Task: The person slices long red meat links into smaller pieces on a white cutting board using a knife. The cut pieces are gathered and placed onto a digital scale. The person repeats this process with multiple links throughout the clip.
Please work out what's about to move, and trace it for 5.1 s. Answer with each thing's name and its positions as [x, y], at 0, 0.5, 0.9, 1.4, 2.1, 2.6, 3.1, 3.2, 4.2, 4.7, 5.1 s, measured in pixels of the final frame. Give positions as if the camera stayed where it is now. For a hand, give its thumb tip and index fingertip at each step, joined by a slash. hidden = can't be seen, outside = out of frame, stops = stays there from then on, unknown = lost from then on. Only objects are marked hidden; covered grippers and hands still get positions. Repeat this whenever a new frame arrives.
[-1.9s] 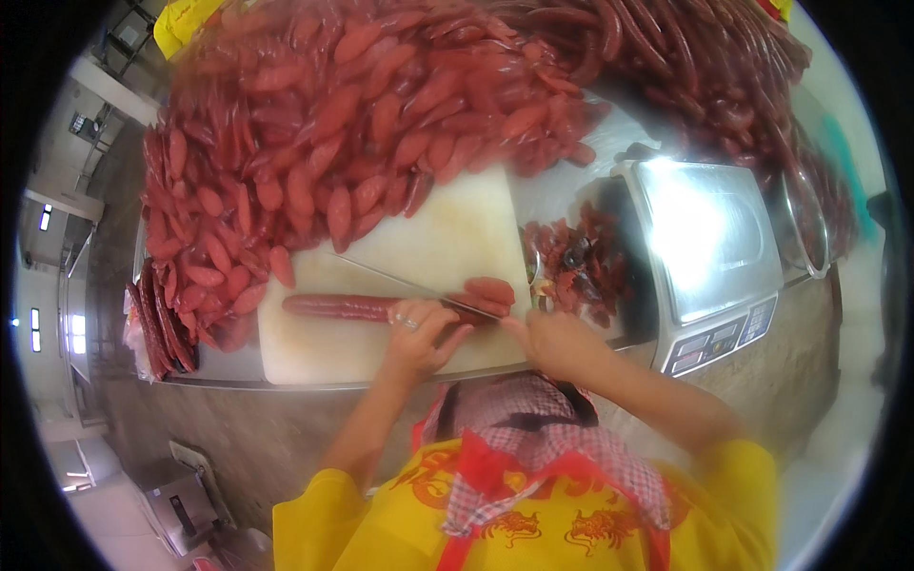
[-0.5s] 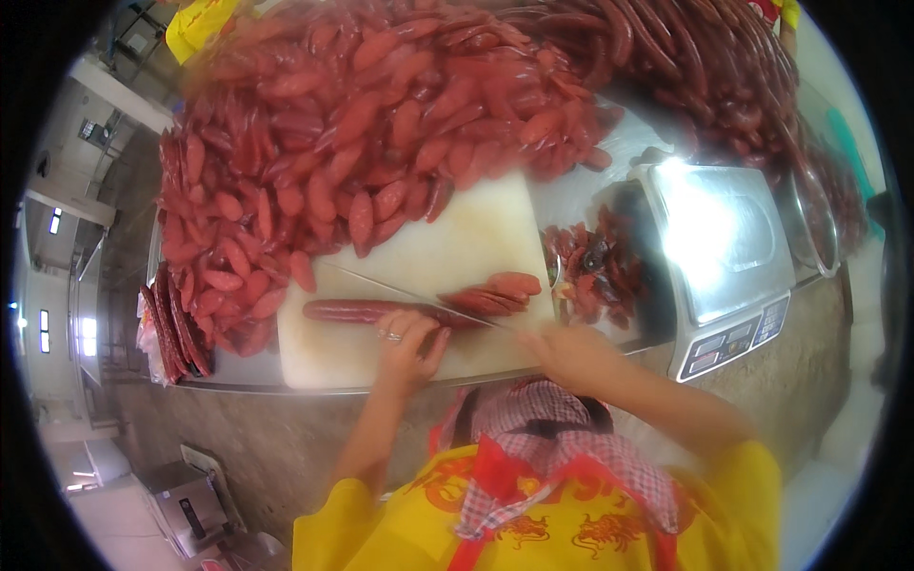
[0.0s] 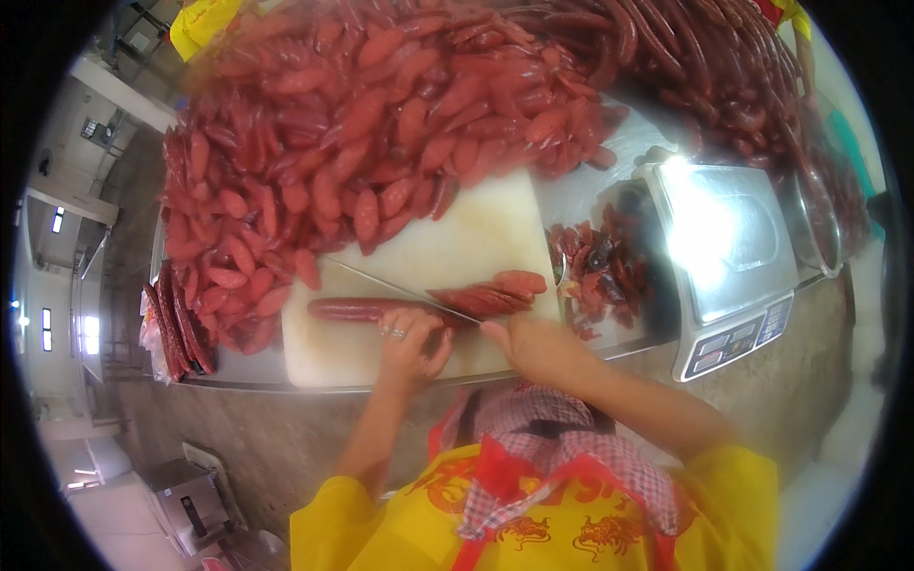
long kitchen knife: [428, 301] [466, 329] [467, 300] [539, 353] [495, 347] [436, 315] [446, 315] [447, 315] [444, 314] [444, 309] [449, 306]
left hand: [444, 332]/[436, 324] [437, 333]/[428, 324] [427, 330]/[399, 300] [445, 338]/[439, 329] [429, 334]/[421, 326] [436, 333]/[420, 326] [415, 326]/[362, 303] stops
right hand: [500, 336]/[526, 344] [527, 361]/[555, 367] [526, 327]/[550, 344] [623, 389]/[644, 396] [573, 380]/[597, 386] [492, 343]/[524, 351] [514, 339]/[542, 356] [514, 340]/[541, 358] [511, 341]/[539, 358] [505, 337]/[537, 349] [514, 329]/[543, 341]

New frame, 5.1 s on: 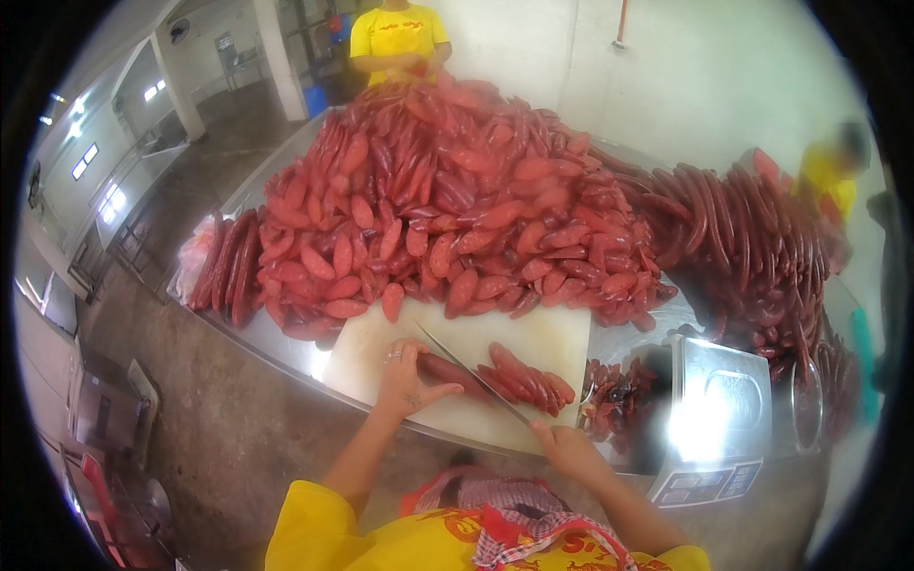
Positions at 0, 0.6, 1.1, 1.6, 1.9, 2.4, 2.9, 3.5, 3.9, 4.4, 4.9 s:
long red sausage link: [448, 373] [446, 372] [445, 373] [446, 374] [447, 375] [448, 374] [449, 378] [446, 383] [447, 381] [447, 392] [447, 390]
left hand: [459, 388]/[425, 350] [458, 389]/[423, 351] [459, 391]/[425, 351] [457, 390]/[424, 353] [458, 391]/[425, 353] [458, 388]/[426, 351] [458, 392]/[437, 362] [462, 403]/[438, 369] [462, 401]/[436, 367] [466, 415]/[442, 378] [463, 407]/[444, 378]

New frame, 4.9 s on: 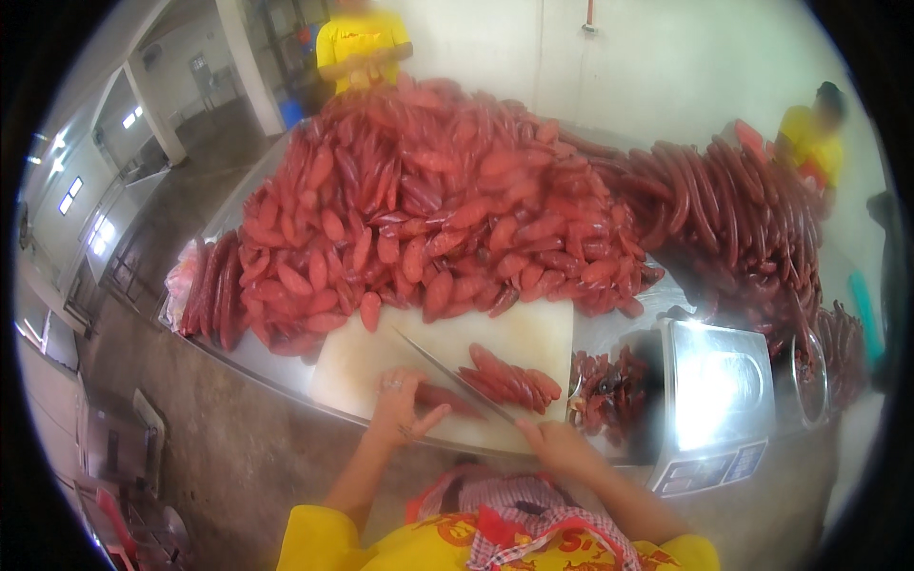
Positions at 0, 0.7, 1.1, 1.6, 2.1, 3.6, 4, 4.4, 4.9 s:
long kitchen knife: [473, 391] [472, 390] [472, 391] [473, 391] [473, 390] [473, 390] [472, 389] [489, 403] [530, 453]
left hand: [449, 410]/[427, 383] [447, 405]/[444, 398] stops
right hand: [521, 421]/[538, 444] [521, 419]/[538, 445] [521, 419]/[538, 446] [523, 421]/[537, 442] [522, 421]/[538, 444] [521, 420]/[539, 446] [521, 420]/[540, 446] [542, 440]/[555, 463] [589, 489]/[605, 502]

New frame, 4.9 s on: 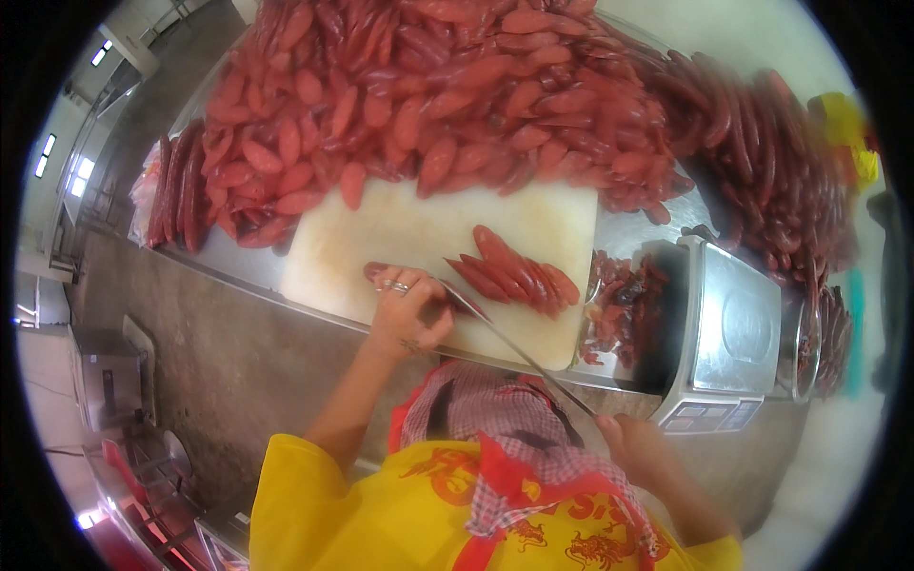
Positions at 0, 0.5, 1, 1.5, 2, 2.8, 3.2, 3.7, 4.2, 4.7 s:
long kitchen knife: [536, 365] [476, 314] [428, 290] [456, 325] [474, 347] [599, 333] [556, 347] [613, 135] [669, 228] [749, 326]
long red sausage link: [411, 283] [404, 284] [395, 284] [383, 287] [375, 285] hidden hidden hidden hidden hidden
bunch of red sausage slices: [517, 277] [517, 277] [517, 277] [517, 277] [517, 277] [496, 278] [495, 249] [565, 35] hidden hidden
left hand: [444, 311]/[437, 298] [425, 308]/[419, 296] [422, 311]/[415, 297] [407, 307]/[401, 295] [397, 303]/[389, 289] [438, 259]/[419, 233] [533, 284]/[473, 232] [601, 63]/[536, 7] [610, 50]/[595, 28] [541, 279]/[559, 267]
right hand: [599, 418]/[609, 433] [539, 362]/[551, 379] [478, 334]/[501, 352] [501, 380]/[520, 378] [535, 397]/[553, 408] [623, 367]/[596, 416] [586, 361]/[571, 413] [640, 167]/[609, 225] [682, 278]/[636, 317] [734, 393]/[677, 400]

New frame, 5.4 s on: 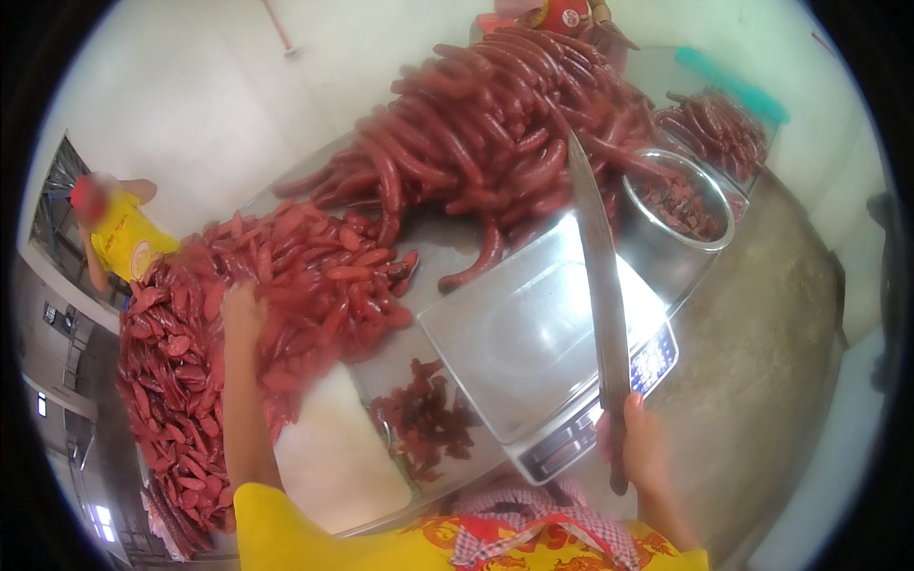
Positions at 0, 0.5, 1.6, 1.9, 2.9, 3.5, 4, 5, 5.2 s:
long kitchen knife: [608, 314] [663, 350] [359, 398] [364, 429] [424, 468] [435, 486] [437, 491] [414, 473] [433, 482]
curved red sausage link: [483, 260] [488, 234] [291, 495] [316, 497] [316, 480] [326, 475] [327, 478] [342, 495] [342, 494]
left hand: [263, 296]/[258, 276] [507, 263]/[477, 249] [292, 488]/[292, 475] [365, 503]/[372, 476] [364, 449]/[347, 428] [357, 447]/[360, 448] [359, 449]/[359, 451] [376, 463]/[363, 444] [375, 459]/[361, 435]
right hand: [638, 389]/[600, 430] [679, 416]/[635, 450] [412, 466]/[417, 501] [406, 486]/[423, 512] [476, 521]/[499, 527] [476, 528]/[508, 524] [487, 544]/[518, 543] [452, 517]/[480, 520] [472, 523]/[495, 536]

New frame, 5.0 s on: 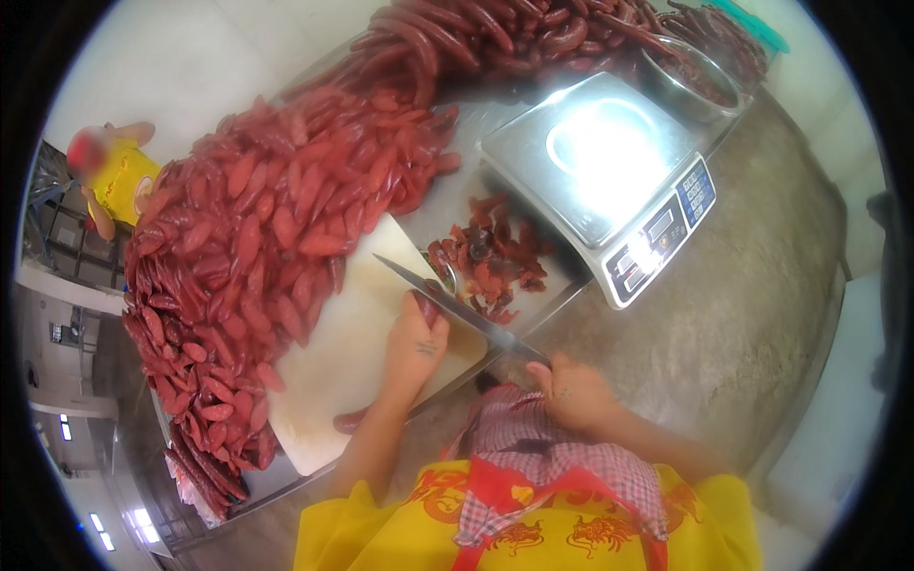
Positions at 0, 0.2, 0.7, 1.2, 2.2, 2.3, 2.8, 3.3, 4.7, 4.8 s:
long kitchen knife: [483, 324] [505, 330] [513, 299] [492, 316] [475, 324] [475, 324] [469, 323] [474, 332] [474, 316] [474, 317]
curved red sausage link: [403, 365] [403, 364] [382, 370] [366, 376] [361, 367] [360, 369] [365, 383] [366, 393] stops
left hand: [440, 316]/[422, 300] [439, 312]/[417, 290] [424, 320]/[392, 303] [419, 355]/[394, 329] [373, 367]/[357, 348] [391, 362]/[372, 335] [423, 361]/[399, 347] [438, 372]/[411, 362] [423, 372]/[412, 368] [425, 374]/[414, 370]
right hand: [534, 366]/[557, 374] [559, 367]/[577, 390] [560, 325]/[578, 372] [546, 340]/[564, 371] [527, 347]/[556, 374] [526, 345]/[554, 373] [523, 347]/[551, 377] [526, 347]/[554, 371] [543, 326]/[575, 340] [545, 325]/[576, 337]

